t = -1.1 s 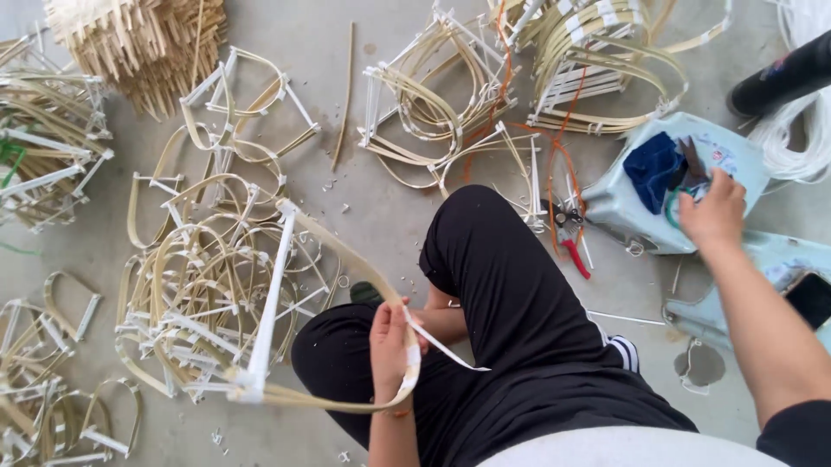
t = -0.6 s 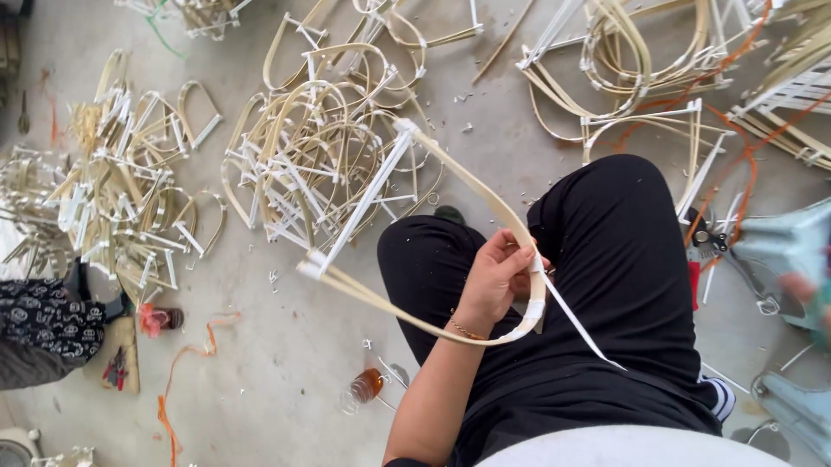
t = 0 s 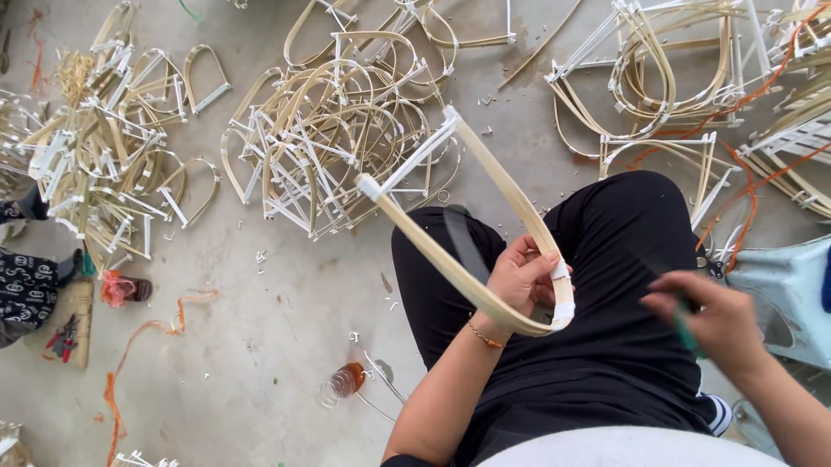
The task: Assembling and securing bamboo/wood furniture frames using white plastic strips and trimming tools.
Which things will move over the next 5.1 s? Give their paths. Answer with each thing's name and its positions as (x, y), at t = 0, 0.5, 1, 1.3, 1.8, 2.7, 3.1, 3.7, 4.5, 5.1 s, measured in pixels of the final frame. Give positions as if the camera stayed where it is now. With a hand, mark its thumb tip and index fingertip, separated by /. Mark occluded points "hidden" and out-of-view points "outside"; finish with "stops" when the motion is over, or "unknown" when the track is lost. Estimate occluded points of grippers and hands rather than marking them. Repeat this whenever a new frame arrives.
U-shaped bamboo frame with white crossbars: (467, 227) (553, 179) (561, 241) (549, 267) (546, 274) (506, 361) (507, 376) (516, 365) (396, 292) (524, 352)
green-handled scissors: (680, 314) hidden hidden hidden hidden hidden hidden hidden outside hidden
red-handled pruning shears: (708, 267) (708, 267) (708, 267) (708, 267) (708, 267) (708, 267) (708, 267) (708, 267) (687, 294) (714, 354)
left hand: (552, 251)/(551, 245) (507, 251)/(491, 224) (506, 273)/(474, 236) (469, 251)/(448, 224) (457, 245)/(441, 223) (506, 327)/(503, 331) (533, 372)/(526, 367) (528, 351)/(526, 341) (440, 260)/(450, 255) (551, 287)/(566, 279)
right hand: (659, 295)/(669, 277) (740, 242)/(750, 209) (641, 250)/(644, 208) (619, 281)/(624, 231) (608, 299)/(617, 247) (583, 310)/(569, 319) (556, 353)/(590, 377) (551, 342)/(566, 362) (661, 320)/(729, 312) (698, 399)/(695, 370)

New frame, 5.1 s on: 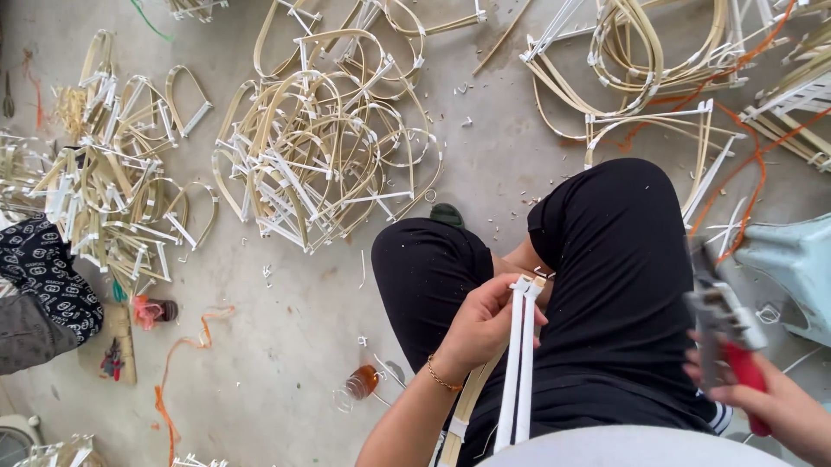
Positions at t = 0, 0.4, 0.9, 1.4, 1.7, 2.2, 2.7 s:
U-shaped bamboo frame with white crossbars: (500, 370) (524, 389) (532, 395) (510, 391) (489, 336) (472, 384) (505, 406)
red-handled pruning shears: (725, 331) (626, 356) (627, 365) (613, 320) (604, 284) (554, 268) (621, 357)
left hand: (524, 297)/(540, 286) (536, 322)/(551, 307) (549, 333)/(563, 326) (537, 320)/(549, 314) (441, 270)/(443, 243) (505, 316)/(523, 285) (526, 329)/(542, 336)
right hand: (709, 380)/(707, 346) (652, 429)/(621, 334) (644, 425)/(620, 330) (619, 362)/(620, 332) (589, 349)/(575, 299) (546, 330)/(533, 283) (643, 424)/(613, 328)

